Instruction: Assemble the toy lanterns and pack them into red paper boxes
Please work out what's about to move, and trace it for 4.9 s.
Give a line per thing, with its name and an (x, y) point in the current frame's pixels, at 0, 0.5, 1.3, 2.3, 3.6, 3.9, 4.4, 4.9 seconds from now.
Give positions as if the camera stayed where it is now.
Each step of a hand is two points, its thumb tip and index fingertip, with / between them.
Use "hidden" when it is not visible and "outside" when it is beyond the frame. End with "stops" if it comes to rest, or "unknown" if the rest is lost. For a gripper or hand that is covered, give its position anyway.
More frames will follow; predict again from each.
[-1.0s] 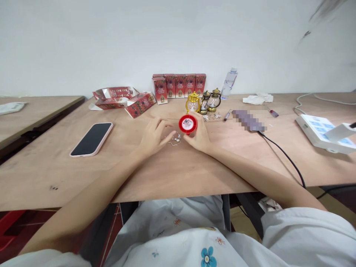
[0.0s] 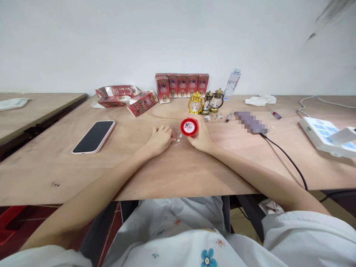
red toy lantern: (190, 128) (185, 134) (186, 130) (187, 130) (183, 135) stops
silver button battery: (179, 140) (184, 132) hidden hidden hidden hidden hidden hidden
left hand: (175, 137)/(172, 138) (184, 135)/(185, 133) (175, 126)/(175, 126) (176, 135)/(175, 135) (185, 132)/(179, 130) (185, 135)/(179, 127) stops
right hand: (189, 133)/(186, 117) (182, 138)/(179, 124) (183, 136)/(183, 121) (186, 136)/(183, 121) (181, 139)/(178, 125) stops

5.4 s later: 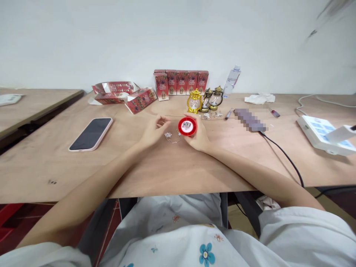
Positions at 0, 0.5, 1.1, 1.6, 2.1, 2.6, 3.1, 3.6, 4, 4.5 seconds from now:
white battery cover: (168, 135) (168, 133) (168, 120) (167, 120) (166, 121) (172, 126) (174, 123) (171, 120) (182, 128) (183, 128)
left hand: (173, 123)/(170, 123) (172, 132)/(169, 136) (167, 117)/(168, 121) (165, 119)/(167, 120) (165, 121)/(169, 122) (170, 124)/(173, 123) (172, 124)/(174, 121) (170, 119)/(170, 122) (183, 128)/(179, 130) (181, 128)/(176, 132)

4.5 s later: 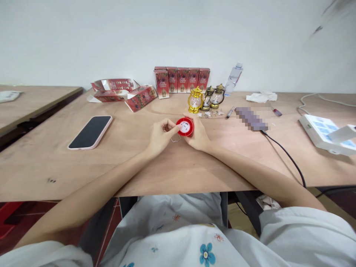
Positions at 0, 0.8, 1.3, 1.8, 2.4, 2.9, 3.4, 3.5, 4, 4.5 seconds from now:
red toy lantern: (185, 127) (186, 126) (185, 127) (185, 127) (183, 131) (183, 130) (184, 130) (184, 130) (193, 119) (191, 121)
left hand: (182, 126)/(177, 131) (181, 130)/(183, 129) (183, 132)/(180, 130) (183, 130)/(178, 118) (184, 131)/(180, 128) (183, 130)/(181, 126) (184, 129)/(182, 126) (185, 128)/(181, 126) (182, 135)/(182, 132) (178, 133)/(178, 131)
right hand: (182, 134)/(182, 116) (182, 133)/(184, 116) (182, 133)/(183, 116) (181, 134)/(182, 117) (183, 136)/(179, 121) (184, 136)/(180, 120) (184, 135)/(181, 120) (184, 135)/(180, 120) (193, 127)/(193, 112) (193, 128)/(190, 113)

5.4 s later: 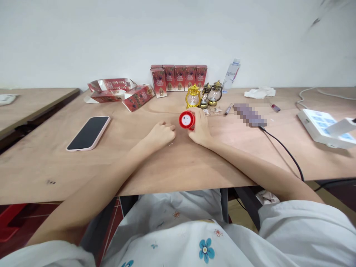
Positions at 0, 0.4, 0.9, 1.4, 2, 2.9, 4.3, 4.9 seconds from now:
left hand: (173, 134)/(170, 136) (175, 134)/(171, 135) (175, 137)/(170, 138) (176, 139)/(170, 139) (178, 139)/(174, 140) (174, 140)/(175, 143) (176, 143)/(174, 140) (177, 144)/(174, 142)

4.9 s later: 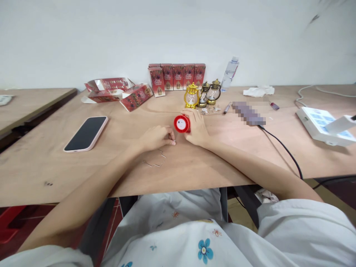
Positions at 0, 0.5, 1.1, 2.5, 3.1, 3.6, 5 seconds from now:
small white plastic tab: (174, 143) (174, 143) (174, 142) (174, 140) (179, 126) (179, 127) hidden
left hand: (175, 143)/(172, 141) (176, 144)/(173, 142) (177, 143)/(173, 142) (173, 143)/(175, 142) (180, 128)/(179, 129) (177, 126)/(178, 127) (177, 129)/(176, 130)

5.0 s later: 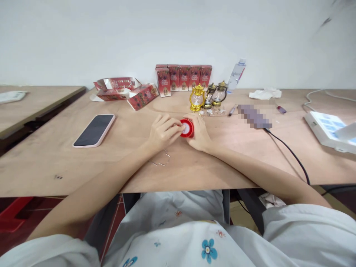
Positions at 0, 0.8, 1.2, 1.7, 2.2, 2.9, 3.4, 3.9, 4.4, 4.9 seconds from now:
red toy lantern: (187, 128) (186, 128) (185, 129) (186, 129) (188, 124) (191, 120) (190, 120) (188, 120) (190, 114) (188, 116)
thin wire lantern handle: (161, 160) (161, 160) (161, 160) (161, 160) (161, 160) (156, 118) (158, 119) (166, 115) (167, 114) (163, 111)
left hand: (183, 129)/(181, 130) (182, 128)/(183, 127) (182, 127)/(181, 128) (183, 127)/(180, 126) (167, 154)/(167, 153) (161, 121)/(162, 111) (159, 114)/(161, 117) (161, 113)/(162, 116) (161, 110)/(161, 114) (158, 108)/(158, 111)
right hand: (187, 134)/(182, 119) (186, 134)/(183, 119) (186, 135)/(182, 119) (185, 135)/(183, 118) (187, 131)/(187, 114) (189, 119)/(200, 106) (192, 117)/(199, 112) (200, 109)/(201, 113) (193, 119)/(201, 115) (194, 118)/(199, 112)

